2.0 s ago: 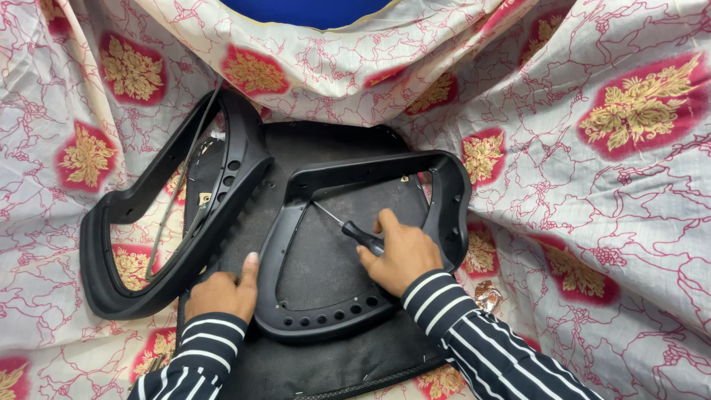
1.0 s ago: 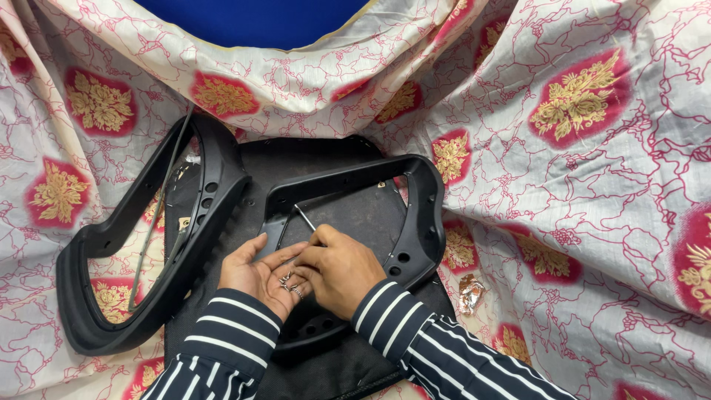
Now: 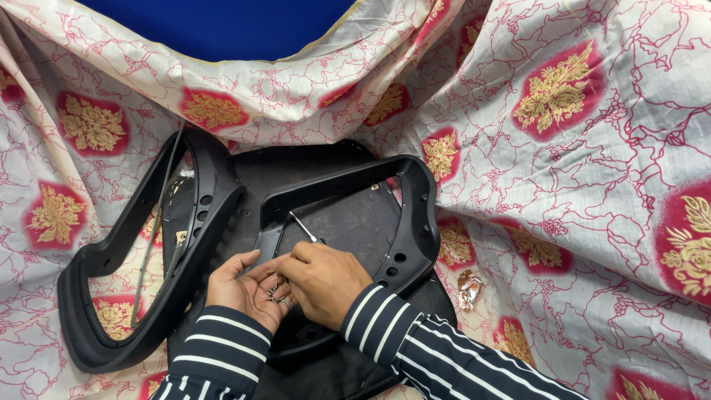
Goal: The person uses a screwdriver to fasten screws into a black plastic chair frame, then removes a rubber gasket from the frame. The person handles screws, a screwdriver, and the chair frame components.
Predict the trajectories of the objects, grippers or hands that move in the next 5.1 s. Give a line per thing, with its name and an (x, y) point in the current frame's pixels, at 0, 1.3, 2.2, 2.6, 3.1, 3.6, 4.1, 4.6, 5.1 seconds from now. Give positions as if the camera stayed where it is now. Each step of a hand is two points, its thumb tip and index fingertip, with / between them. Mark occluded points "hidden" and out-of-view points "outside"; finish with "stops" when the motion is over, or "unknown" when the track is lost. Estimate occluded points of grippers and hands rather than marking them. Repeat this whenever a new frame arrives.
black plastic armrest frame: (339, 180) (339, 180) (340, 177) (340, 177) (333, 179) (326, 183) (319, 184) stops
left hand: (252, 253)/(293, 258) (268, 264)/(270, 275) (271, 275)/(238, 272) (268, 257)/(259, 280) (263, 267)/(261, 292) (264, 279)/(244, 304) (258, 288)/(248, 308) (256, 281)/(259, 307) (260, 286)/(252, 306)
right hand: (290, 283)/(282, 268) (292, 272)/(296, 271) (322, 288)/(324, 287) (324, 289)/(326, 289) (321, 296)/(325, 298) (318, 301)/(322, 302) stops

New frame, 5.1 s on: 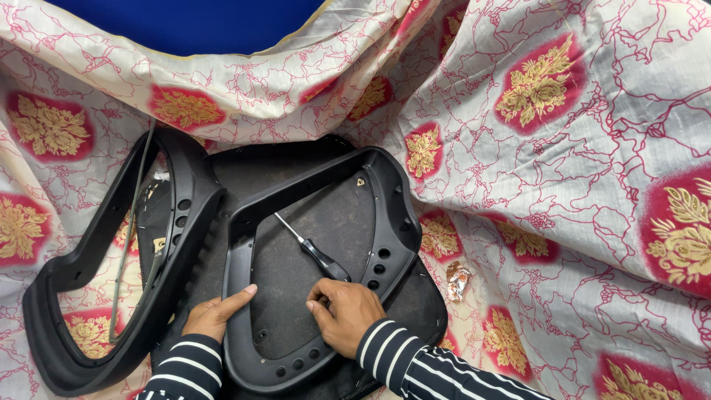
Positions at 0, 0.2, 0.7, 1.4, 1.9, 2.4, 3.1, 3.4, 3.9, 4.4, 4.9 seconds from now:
black-handled screwdriver: (311, 248) (311, 248) (311, 248) (311, 248) (311, 248) (311, 248) (311, 248) (307, 245) (300, 242) (281, 260) (282, 262)
left hand: (249, 290)/(242, 310) (250, 290)/(244, 312) (236, 276)/(245, 307) (227, 269)/(247, 303) (230, 270)/(232, 296) (229, 268)/(237, 294) (246, 281)/(250, 307) (246, 286)/(247, 306) (233, 279)/(246, 316) (237, 278)/(238, 303) (243, 285)/(245, 309)
right hand: (309, 304)/(313, 305) (307, 304)/(311, 306) (282, 297)/(283, 297) (246, 290)/(249, 288) (245, 287)/(252, 286) (243, 295)/(246, 290) (280, 272)/(281, 261) (323, 272)/(326, 245) (309, 229)/(325, 204) (285, 248)/(296, 221) (288, 250)/(303, 226)

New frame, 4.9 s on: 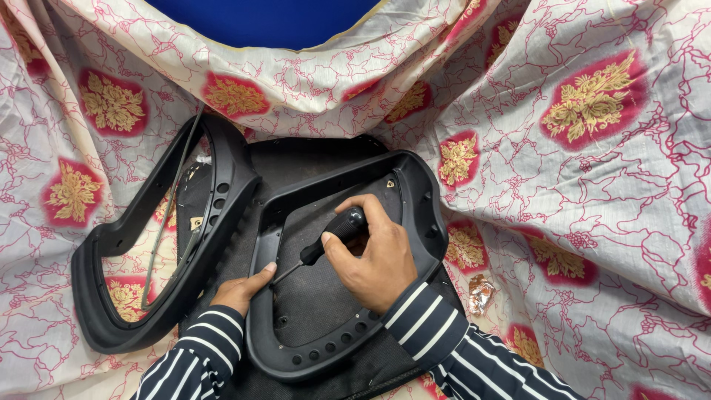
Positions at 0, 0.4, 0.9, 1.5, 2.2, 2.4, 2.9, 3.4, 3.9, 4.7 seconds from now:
black-handled screwdriver: (317, 248) (324, 254) (324, 255) (317, 267) (293, 249) (296, 247) (292, 245) (267, 241) (259, 247) (282, 249)
left hand: (271, 267)/(269, 291) (274, 270)/(271, 295) (273, 270)/(271, 293) (272, 271)/(270, 295) (272, 272)/(273, 291) (274, 271)/(272, 294) (270, 268)/(270, 297) (270, 274)/(272, 303) (264, 269)/(264, 296) (265, 277)/(266, 308)
right hand: (327, 235)/(343, 214) (332, 242)/(347, 221) (337, 245)/(353, 225) (326, 271)/(337, 243) (291, 231)/(321, 219) (291, 215)/(307, 212) (286, 234)/(315, 211) (264, 233)/(267, 191) (261, 234)/(297, 210) (279, 241)/(307, 216)

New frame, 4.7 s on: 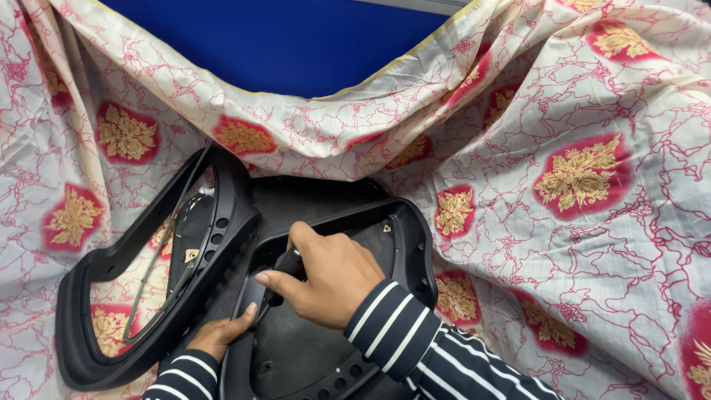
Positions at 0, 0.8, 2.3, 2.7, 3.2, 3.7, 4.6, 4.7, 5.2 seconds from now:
black-handled screwdriver: (277, 291) (257, 290) (230, 300) (241, 301) (240, 294) (227, 300) (235, 292) (219, 298) (230, 295)
left hand: (254, 307)/(251, 338) (255, 297)/(256, 321) (252, 303)/(245, 329) (254, 304)/(247, 327) (255, 300)/(246, 327) (253, 306)/(247, 334) (250, 303)/(231, 327) (248, 305)/(243, 332) (251, 302)/(251, 332)
right hand: (274, 283)/(303, 258) (246, 274)/(279, 245) (228, 302)/(226, 264) (243, 291)/(264, 261) (240, 286)/(257, 253) (228, 295)/(234, 257) (237, 277)/(256, 247) (208, 281)/(221, 243) (222, 274)/(243, 252)

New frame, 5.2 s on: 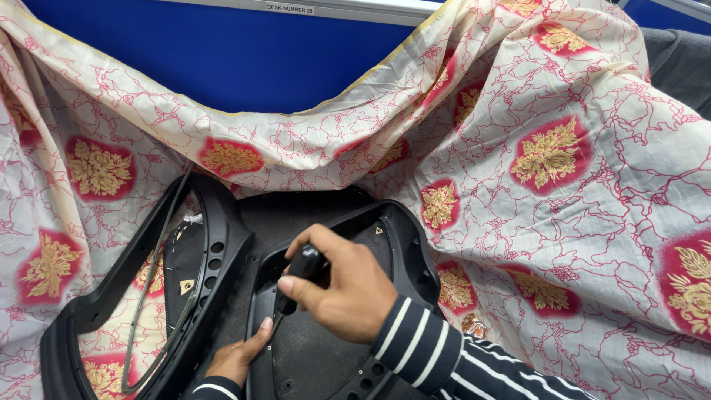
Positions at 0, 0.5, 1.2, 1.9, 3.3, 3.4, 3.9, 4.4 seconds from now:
black-handled screwdriver: (288, 300) (341, 293) (342, 298) (341, 279) stops
handful of small screws: hidden hidden hidden (271, 311) (289, 322) (283, 333) hidden hidden
left hand: (266, 321)/(267, 353) (261, 318)/(250, 351) (238, 310)/(232, 330) (262, 294)/(276, 266) (261, 290)/(301, 278) (258, 295)/(299, 291) (246, 327)/(236, 338) (274, 318)/(237, 305)
right hand: (278, 281)/(290, 259) (341, 309)/(329, 289) (351, 331)/(333, 305) (308, 279)/(300, 267) (298, 316)/(308, 300) (291, 303)/(300, 299) (328, 297)/(325, 294) (334, 344)/(335, 342)

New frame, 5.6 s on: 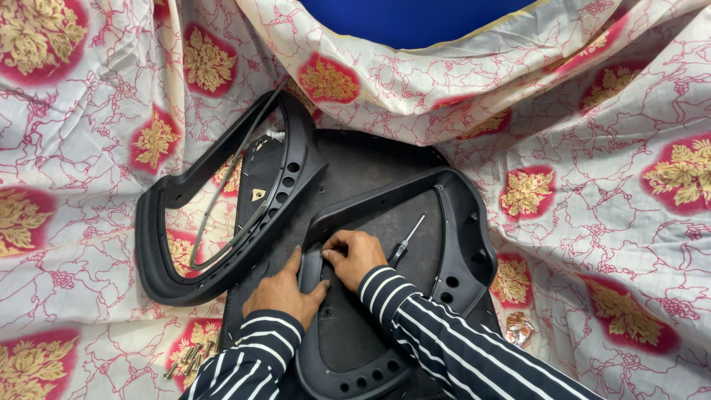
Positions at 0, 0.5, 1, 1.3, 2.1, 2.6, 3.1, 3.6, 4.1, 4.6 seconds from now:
black plastic armrest frame: (381, 196) (383, 191) (397, 188) (402, 187) (401, 183) (403, 182) stops
left hand: (325, 285)/(294, 249) (322, 286)/(292, 250) (326, 286)/(295, 249) (326, 283)/(297, 246) (338, 281)/(305, 245) stops

